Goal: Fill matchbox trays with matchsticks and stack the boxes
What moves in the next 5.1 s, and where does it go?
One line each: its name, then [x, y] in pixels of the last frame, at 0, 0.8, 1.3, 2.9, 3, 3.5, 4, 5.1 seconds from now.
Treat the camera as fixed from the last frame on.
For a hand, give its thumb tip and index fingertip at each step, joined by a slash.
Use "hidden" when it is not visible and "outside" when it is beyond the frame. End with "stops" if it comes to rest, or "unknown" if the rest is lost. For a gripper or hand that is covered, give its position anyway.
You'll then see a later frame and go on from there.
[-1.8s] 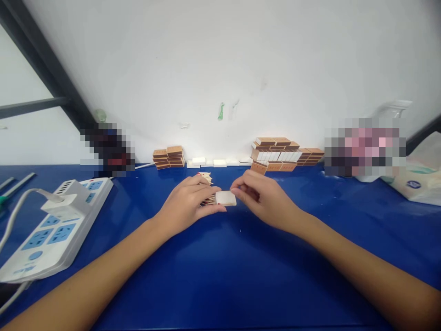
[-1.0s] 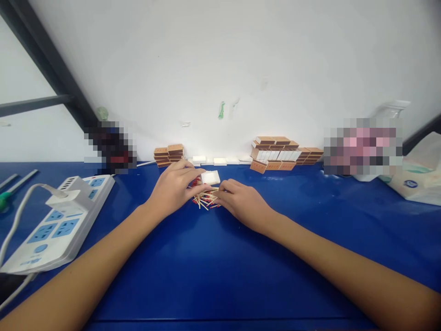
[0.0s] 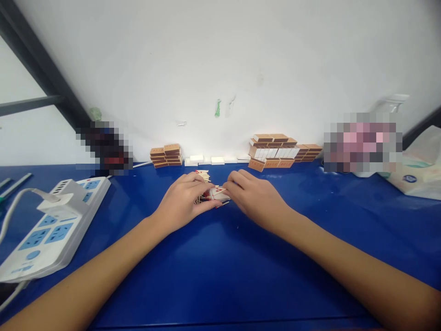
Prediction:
white matchbox tray: [219, 193] [217, 189] [217, 186] [214, 183] [210, 177] [212, 179] [221, 193] [223, 192]
single red-tipped matchstick: hidden [230, 202] [230, 202] [230, 202] [230, 202] [232, 200] [232, 181] hidden
left hand: [220, 203]/[218, 188] [219, 199]/[215, 184] [217, 196]/[214, 182] [213, 190]/[209, 176] [209, 185]/[205, 172] [211, 187]/[206, 173] [221, 201]/[218, 184] [221, 200]/[218, 186]

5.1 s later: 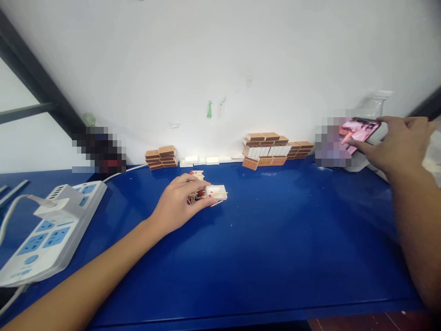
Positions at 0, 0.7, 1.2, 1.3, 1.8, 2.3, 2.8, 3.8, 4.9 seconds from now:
white matchbox tray: [216, 192] [216, 194] [218, 199] [219, 198] [218, 197] [219, 199] [219, 197] [220, 199] [204, 176]
left hand: [214, 200]/[212, 186] [217, 207]/[213, 187] [219, 212]/[217, 190] [220, 212]/[217, 190] [220, 211]/[217, 190] [221, 213]/[218, 192] [220, 210]/[219, 189] [220, 211]/[219, 191] [201, 183]/[196, 174]
right hand: [355, 135]/[379, 121] [225, 200]/[220, 200] [227, 202]/[228, 204] [228, 201]/[229, 204] [223, 202]/[223, 203] [225, 203]/[228, 206] [224, 200]/[223, 202] [227, 200]/[228, 202] [215, 204]/[216, 195]

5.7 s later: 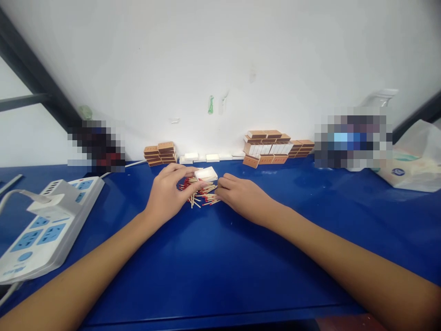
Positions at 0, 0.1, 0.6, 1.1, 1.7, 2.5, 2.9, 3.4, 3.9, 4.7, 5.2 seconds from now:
white matchbox tray: [207, 175] [206, 176] [201, 175] [202, 177] [209, 183] [211, 186] stops
bunch of red-tipped matchsticks: [214, 191] [214, 192] [216, 189] [219, 182] [219, 183] [216, 185] [215, 190] stops
left hand: [203, 182]/[199, 173] [203, 182]/[199, 172] [201, 182]/[195, 171] [201, 185]/[197, 171] [206, 190]/[204, 176] [208, 193]/[206, 180] [213, 198]/[211, 184] [209, 192]/[206, 179] [209, 194]/[206, 181] stops
right hand: [220, 195]/[221, 198] [221, 196]/[221, 197] [223, 190]/[227, 191] [226, 184]/[230, 185] [224, 184]/[228, 184] [224, 187]/[227, 188] [221, 191]/[223, 189] [222, 192]/[229, 188] [224, 191]/[229, 192] [224, 189]/[224, 188] [223, 189]/[222, 191]

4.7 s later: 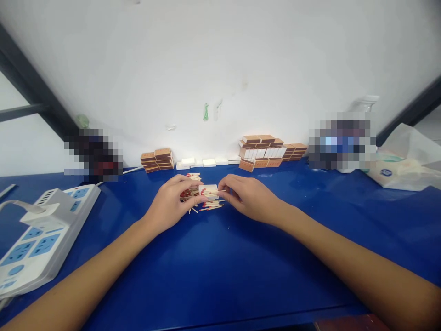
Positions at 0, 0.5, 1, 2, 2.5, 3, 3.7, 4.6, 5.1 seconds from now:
white matchbox tray: [209, 191] [210, 193] [210, 191] [213, 194] [214, 196] [214, 196] [214, 197] [200, 180] [205, 185]
left hand: [206, 198]/[203, 185] [207, 199]/[205, 188] [208, 197]/[204, 185] [209, 200]/[207, 188] [212, 203]/[210, 190] [210, 202]/[209, 189] [211, 205]/[209, 190] [199, 186]/[194, 177] [203, 191]/[199, 180]

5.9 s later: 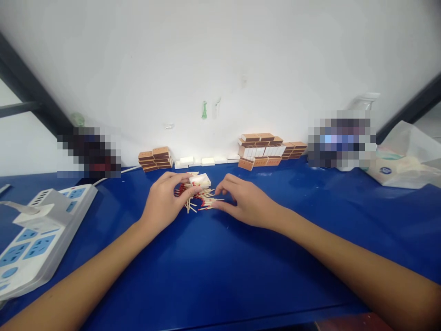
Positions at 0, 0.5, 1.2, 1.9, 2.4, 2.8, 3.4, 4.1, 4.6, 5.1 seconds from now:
white matchbox tray: [201, 181] [201, 183] [211, 196] [208, 188] [211, 193] [215, 197] stops
bunch of red-tipped matchsticks: [210, 203] [212, 202] [214, 188] [209, 187] [212, 191] [214, 196] [215, 196] [212, 193] [214, 196] [214, 196]
left hand: [198, 188]/[194, 177] [199, 189]/[195, 178] [209, 204]/[206, 188] [205, 195]/[201, 183] [210, 201]/[206, 186] [213, 208]/[210, 191] [214, 210]/[212, 191] [211, 203]/[206, 188] stops
right hand: [214, 203]/[218, 196] [216, 203]/[220, 203] [220, 189]/[222, 188] [221, 184]/[222, 181] [219, 189]/[219, 191] [215, 199]/[209, 200] [214, 199]/[215, 202] [219, 192]/[218, 192] [217, 195]/[217, 195] [218, 192]/[216, 195]

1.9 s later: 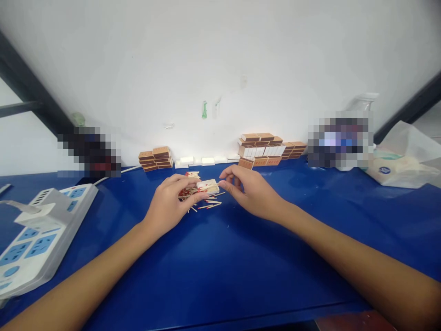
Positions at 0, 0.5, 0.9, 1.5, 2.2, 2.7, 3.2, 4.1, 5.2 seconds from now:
white matchbox tray: [208, 188] [212, 192] [215, 197] [215, 198] [212, 193] [213, 196] [214, 196] [213, 195] [202, 180]
bunch of red-tipped matchsticks: [209, 187] [212, 191] [214, 196] [215, 196] [212, 192] [214, 196] [214, 196] [214, 195] hidden
left hand: [206, 195]/[201, 183] [210, 201]/[206, 186] [214, 208]/[210, 191] [214, 209]/[212, 191] [211, 203]/[207, 188] [213, 206]/[209, 190] [212, 205]/[208, 190] [213, 204]/[210, 189] [200, 187]/[195, 178]
right hand: [221, 184]/[222, 181] [219, 189]/[219, 191] [215, 199]/[209, 200] [214, 199]/[215, 202] [219, 192]/[218, 192] [217, 195]/[217, 195] [219, 192]/[216, 194] [217, 195]/[219, 195] [216, 207]/[217, 204]

